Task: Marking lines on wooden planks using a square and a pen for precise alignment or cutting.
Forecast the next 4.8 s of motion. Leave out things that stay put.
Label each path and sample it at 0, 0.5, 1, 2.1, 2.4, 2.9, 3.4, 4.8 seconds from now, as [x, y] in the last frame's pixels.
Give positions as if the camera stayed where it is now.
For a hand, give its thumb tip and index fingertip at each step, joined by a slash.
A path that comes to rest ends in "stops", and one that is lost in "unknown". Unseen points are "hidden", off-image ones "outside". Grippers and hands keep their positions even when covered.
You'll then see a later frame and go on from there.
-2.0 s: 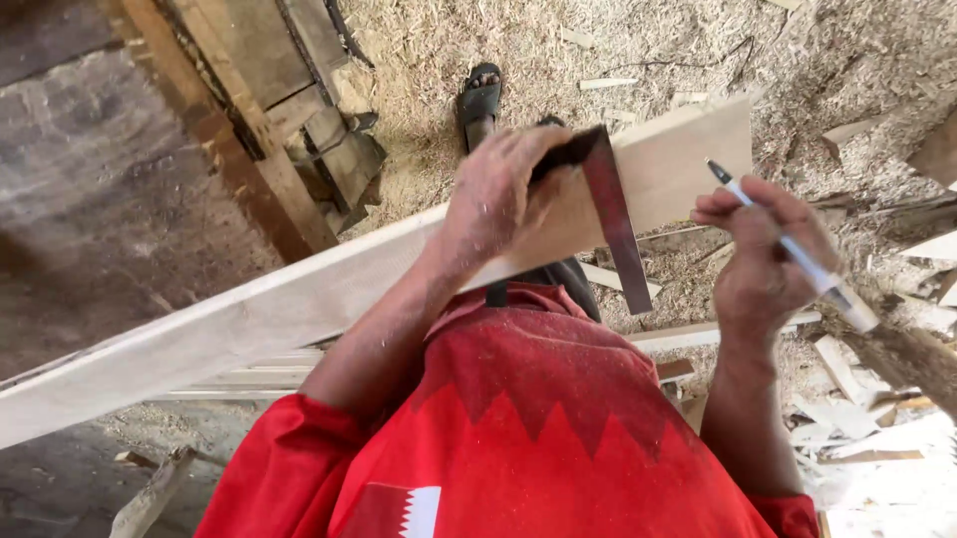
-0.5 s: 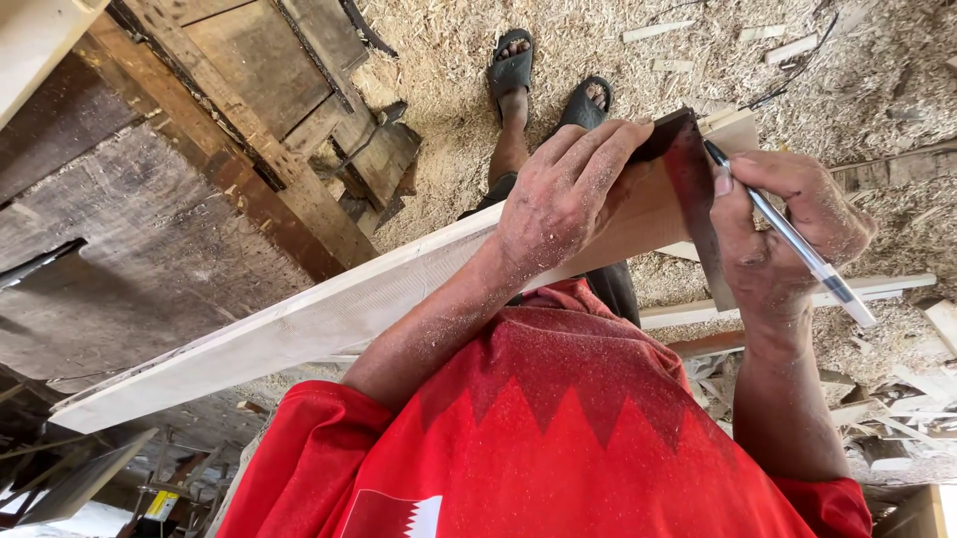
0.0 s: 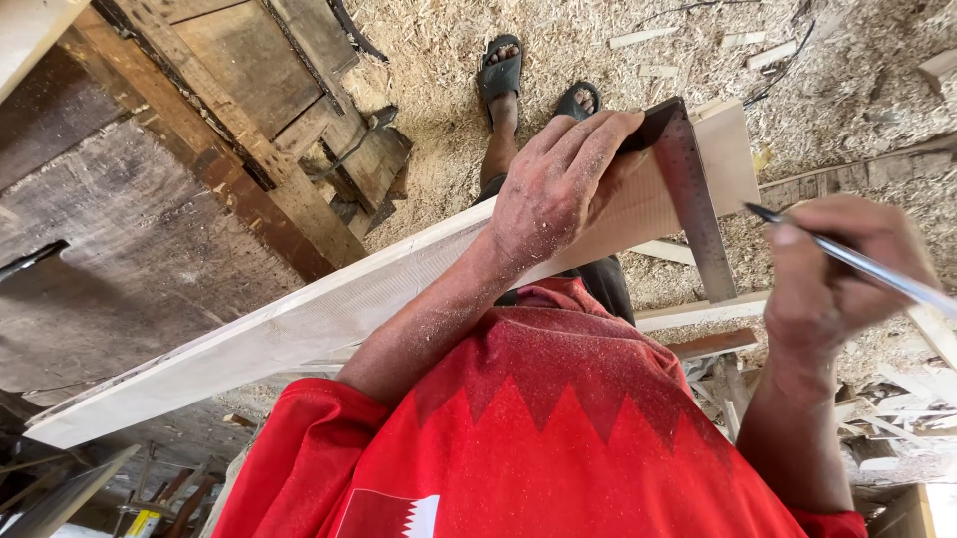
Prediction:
metal try square with black handle: [688, 176] [468, 249] [400, 283] [390, 284] [391, 286] [392, 286] [391, 291] [230, 364]
clear ballpoint pen with black tip: [852, 260] [706, 261] [536, 326] [443, 322] [445, 322] [439, 322] [490, 357] [348, 396]
left hand: [625, 162]/[631, 112] [423, 235]/[401, 213] [377, 273]/[356, 250] [379, 277]/[354, 253] [383, 275]/[353, 253] [383, 275]/[355, 253] [382, 272]/[354, 254] [219, 352]/[192, 344]
right hand: [795, 220]/[803, 213] [682, 240]/[677, 211] [511, 286]/[513, 277] [423, 277]/[414, 281] [425, 278]/[414, 282] [418, 278]/[408, 283] [464, 304]/[459, 309] [337, 366]/[334, 364]

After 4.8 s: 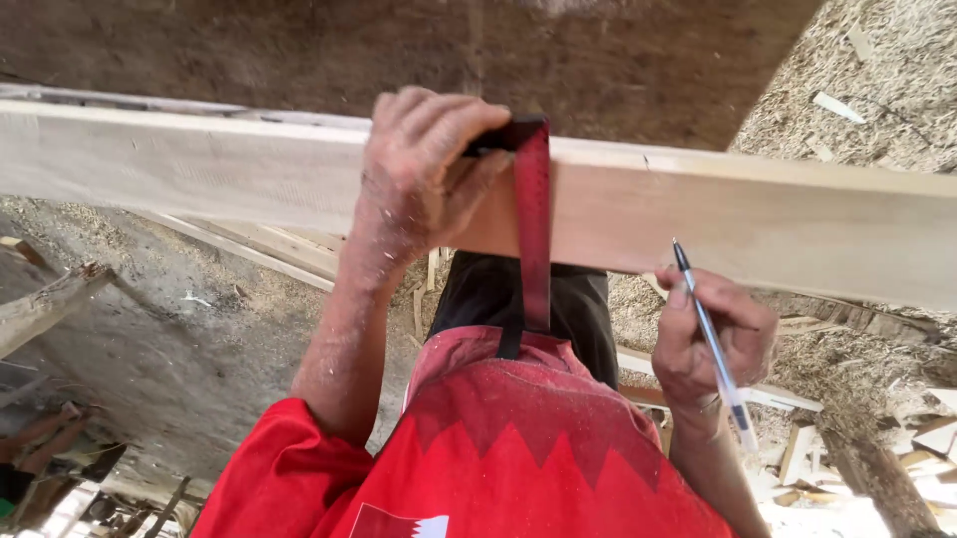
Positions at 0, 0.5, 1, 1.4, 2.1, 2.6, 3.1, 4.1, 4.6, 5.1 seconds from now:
metal try square with black handle: [532, 194] [609, 180] [610, 179] [609, 183] [299, 156] [320, 171] [321, 170] [184, 293] [109, 330] outside
clear ballpoint pen with black tip: [715, 347] [675, 283] [670, 271] [672, 342] [521, 272] [406, 241] [386, 235] [445, 410] [312, 424] [124, 308]
left hand: [508, 161]/[498, 114] [594, 162]/[605, 111] [593, 155]/[604, 106] [587, 158]/[602, 107] [279, 123]/[254, 83] [314, 139]/[292, 95] [317, 139]/[297, 99] [118, 258]/[94, 244] [49, 309]/[6, 312] outside
right hand: [685, 289]/[716, 287] [656, 232]/[674, 218] [652, 214]/[661, 203] [660, 285]/[657, 280] [496, 235]/[509, 211] [390, 196]/[380, 182] [375, 186]/[362, 176] [423, 345]/[417, 340] [290, 375]/[276, 381] [126, 257]/[111, 250]

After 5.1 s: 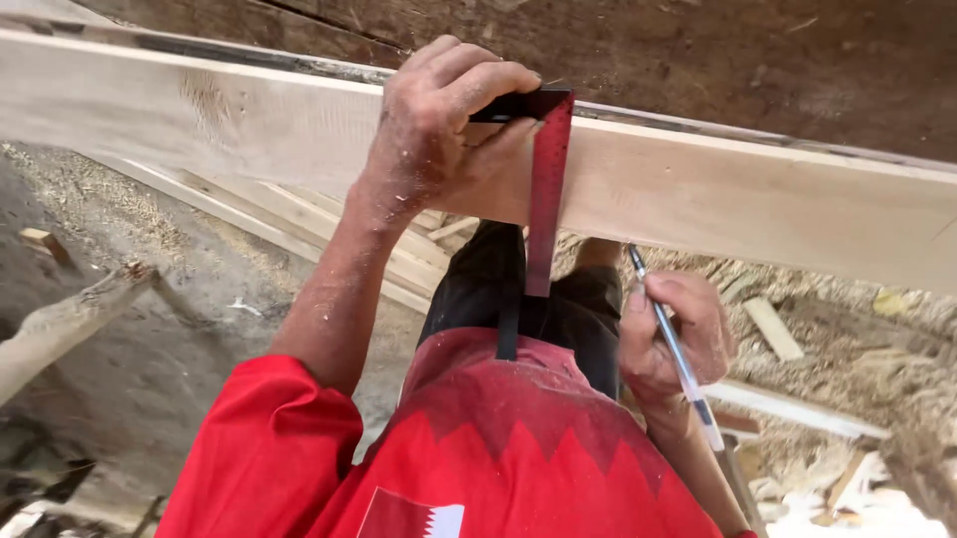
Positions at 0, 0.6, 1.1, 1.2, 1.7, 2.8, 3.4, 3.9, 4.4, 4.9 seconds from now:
metal try square with black handle: [549, 167] [563, 148] [530, 144] [527, 146] [524, 143] [462, 159] [218, 133] [193, 97] [192, 108] [198, 109]
clear ballpoint pen with black tip: [676, 348] [675, 281] [602, 233] [596, 232] [580, 214] [663, 296] [469, 227] [288, 189] [258, 169] [259, 167]
left hand: [533, 123]/[526, 86] [549, 107]/[550, 59] [521, 111]/[526, 61] [519, 110]/[523, 60] [518, 110]/[520, 62] [455, 119]/[442, 73] [183, 81]/[153, 58] [181, 61]/[152, 17] [190, 75]/[166, 19] [189, 69]/[167, 23]
right hand: [643, 286]/[657, 280] [653, 230]/[673, 214] [585, 182]/[594, 170] [577, 180]/[586, 169] [567, 167]/[573, 150] [629, 242]/[632, 234] [433, 179]/[438, 174] [280, 147]/[274, 126] [250, 128]/[236, 108] [250, 125]/[237, 107]

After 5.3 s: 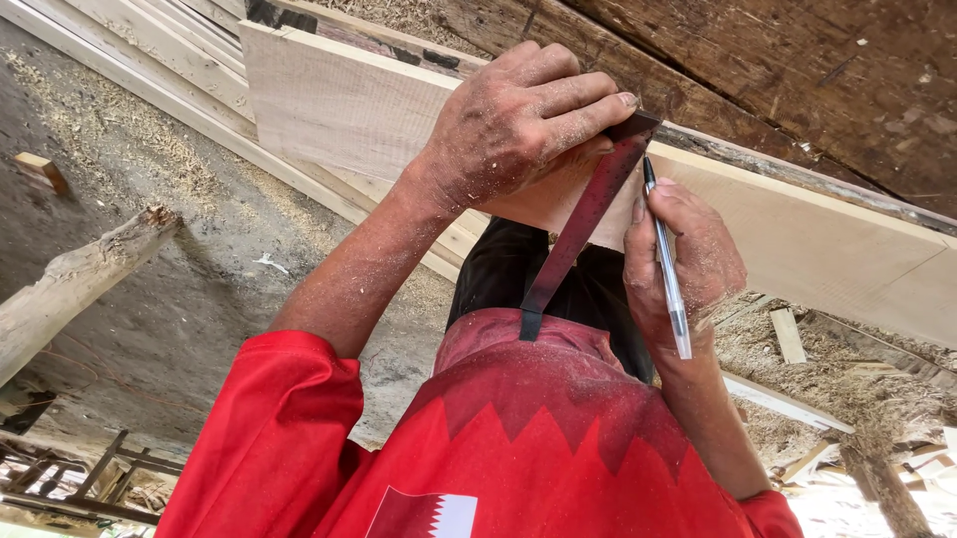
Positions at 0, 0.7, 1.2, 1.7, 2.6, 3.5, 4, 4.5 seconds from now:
metal try square with black handle: [604, 187] [596, 169] [206, 206] [343, 72] [346, 78] [332, 102] [333, 96] [352, 131]
clear ballpoint pen with black tip: [668, 257] [831, 383] [334, 339] outside outside outside outside [488, 57]
left hand: [586, 135]/[619, 100] [579, 130]/[588, 65] [308, 278]/[252, 239] [325, 244]/[306, 244] [315, 171]/[326, 166] [318, 169]/[325, 160] [325, 166]/[332, 154] [304, 219]/[309, 201]
right hand: [647, 207]/[658, 195] [749, 284]/[729, 285] [358, 313]/[287, 267] [460, 0]/outside [411, 46]/[396, 13] [258, 37]/[268, 49] [277, 13]/[294, 10] [473, 106]/[458, 72]

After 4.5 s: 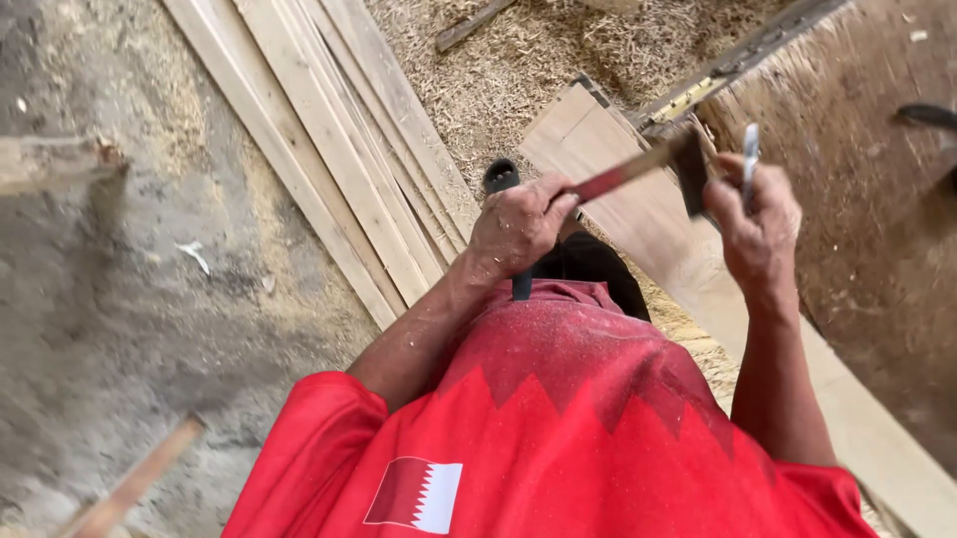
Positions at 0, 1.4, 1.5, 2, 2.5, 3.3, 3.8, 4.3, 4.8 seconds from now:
metal try square with black handle: [640, 164] [529, 147] [530, 149] [527, 146] [526, 148] [490, 154] [414, 199] [444, 231] [668, 343]
clear ballpoint pen with black tip: [749, 164] [720, 180] [722, 185] [734, 191] [634, 167] [625, 162] [624, 162] [611, 180] [771, 384]
left hand: [571, 199]/[569, 191] [524, 172]/[513, 160] [524, 172]/[511, 152] [517, 174]/[506, 150] [515, 173]/[505, 148] [494, 174]/[487, 148] [420, 221]/[402, 196] [447, 260]/[432, 232] [661, 363]/[648, 350]
right hand: [722, 183]/[716, 164] [691, 200]/[679, 217] [693, 200]/[681, 218] [721, 182]/[680, 205] [602, 150]/[597, 142] [592, 147]/[591, 142] [594, 145]/[590, 143] [574, 186]/[567, 188] [725, 400]/[718, 394]

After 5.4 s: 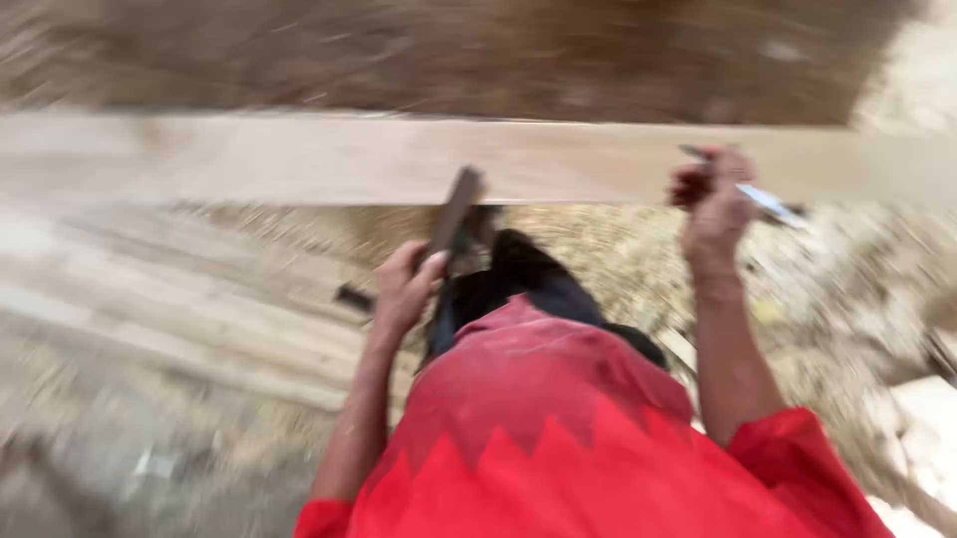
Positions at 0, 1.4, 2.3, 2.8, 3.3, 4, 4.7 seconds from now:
metal try square with black handle: [447, 227] [725, 169] [952, 187] [945, 185] [940, 183] [938, 181] [932, 181]
clear ballpoint pen with black tip: [748, 190] hidden outside outside outside outside outside
left hand: [441, 253]/[438, 248] [751, 184]/[676, 190] outside/[936, 215] [956, 210]/[932, 201] [950, 202]/[923, 194] [946, 201]/[926, 194] [940, 199]/[921, 193]

